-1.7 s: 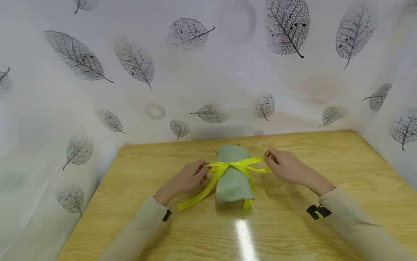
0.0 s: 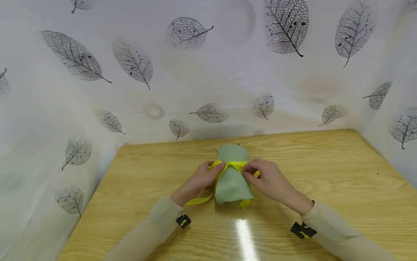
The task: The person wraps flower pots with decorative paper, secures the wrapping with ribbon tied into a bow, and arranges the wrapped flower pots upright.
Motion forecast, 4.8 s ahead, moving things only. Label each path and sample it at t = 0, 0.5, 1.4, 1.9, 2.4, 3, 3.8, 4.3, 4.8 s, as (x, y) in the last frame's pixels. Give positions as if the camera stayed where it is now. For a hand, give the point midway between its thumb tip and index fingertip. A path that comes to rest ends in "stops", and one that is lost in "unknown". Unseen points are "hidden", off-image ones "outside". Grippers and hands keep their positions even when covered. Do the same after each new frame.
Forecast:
flower pot wrapped in green paper: (233, 175) (232, 175) (234, 175) (234, 174) (234, 175) (234, 175) (235, 174) (236, 174) (235, 166)
left hand: (219, 164) (220, 164) (224, 162) (225, 160) (225, 160) (226, 160) (220, 169) (226, 177) (228, 170)
right hand: (243, 175) (239, 170) (242, 181) (240, 185) (242, 188) (249, 194) (255, 177) (244, 179) (242, 170)

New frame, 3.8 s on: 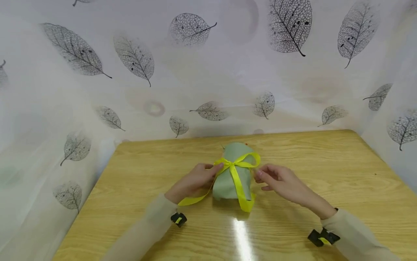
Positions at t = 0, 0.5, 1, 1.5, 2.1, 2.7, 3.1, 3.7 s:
flower pot wrapped in green paper: (235, 173) (236, 173) (235, 164) (238, 150) (227, 154) (226, 157) stops
yellow ribbon: (232, 165) (236, 165) (234, 162) (237, 163) (227, 171) stops
left hand: (220, 167) (225, 176) (228, 168) (231, 158) (221, 160) stops
right hand: (255, 175) (244, 178) (242, 168) (245, 160) (235, 165) (234, 166) (234, 167) (243, 195)

